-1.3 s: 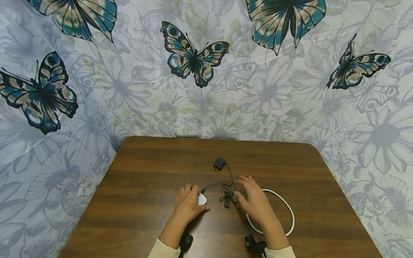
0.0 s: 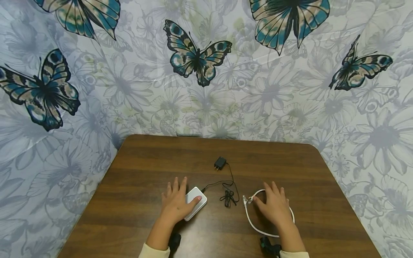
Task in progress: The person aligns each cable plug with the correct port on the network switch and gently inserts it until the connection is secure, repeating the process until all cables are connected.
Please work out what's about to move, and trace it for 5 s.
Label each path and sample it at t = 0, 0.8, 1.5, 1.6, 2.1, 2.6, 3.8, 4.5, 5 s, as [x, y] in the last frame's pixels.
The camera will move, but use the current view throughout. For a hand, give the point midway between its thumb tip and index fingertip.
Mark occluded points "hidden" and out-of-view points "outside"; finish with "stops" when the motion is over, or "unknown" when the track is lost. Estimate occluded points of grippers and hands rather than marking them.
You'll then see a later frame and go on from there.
white ethernet cable: [276, 236] [276, 236] [276, 236] [276, 236] [279, 239] [278, 239] [266, 236] [264, 243] [264, 245]
right hand: [260, 192] [270, 195] [277, 199] [277, 198] [278, 199] [280, 200] [276, 199] [272, 195] [270, 197]

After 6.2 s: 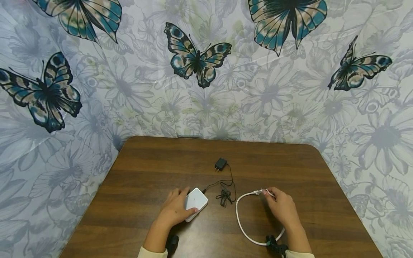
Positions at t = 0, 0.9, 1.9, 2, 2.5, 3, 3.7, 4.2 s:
white ethernet cable: [261, 244] [261, 243] [257, 237] [257, 237] [257, 236] stops
right hand: [265, 194] [264, 194] [262, 191] [262, 191] [259, 193] [254, 194] [251, 195] [248, 195]

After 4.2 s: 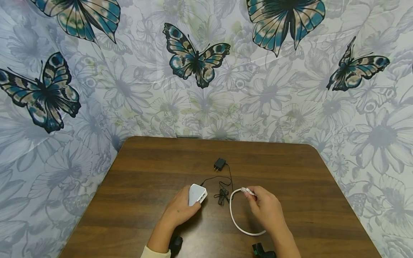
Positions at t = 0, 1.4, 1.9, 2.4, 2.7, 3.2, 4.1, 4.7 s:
white network switch: [196, 196] [199, 195] [202, 195] stops
white ethernet cable: [252, 234] [247, 234] [245, 235] [241, 236] [238, 239] [234, 242] [231, 245] [230, 245]
left hand: [194, 195] [197, 193] [200, 193] [202, 193] stops
right hand: [246, 195] [233, 198] [229, 199] [225, 200] [220, 202] [215, 203] stops

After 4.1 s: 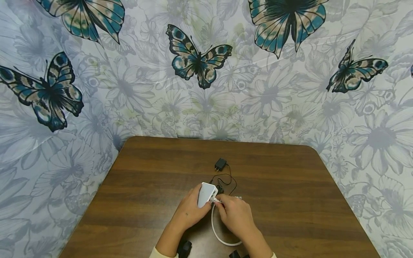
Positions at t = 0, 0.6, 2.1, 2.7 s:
white ethernet cable: [232, 244] [232, 245] [225, 252] [224, 250]
right hand: [215, 204] [215, 203] [214, 204] [224, 207]

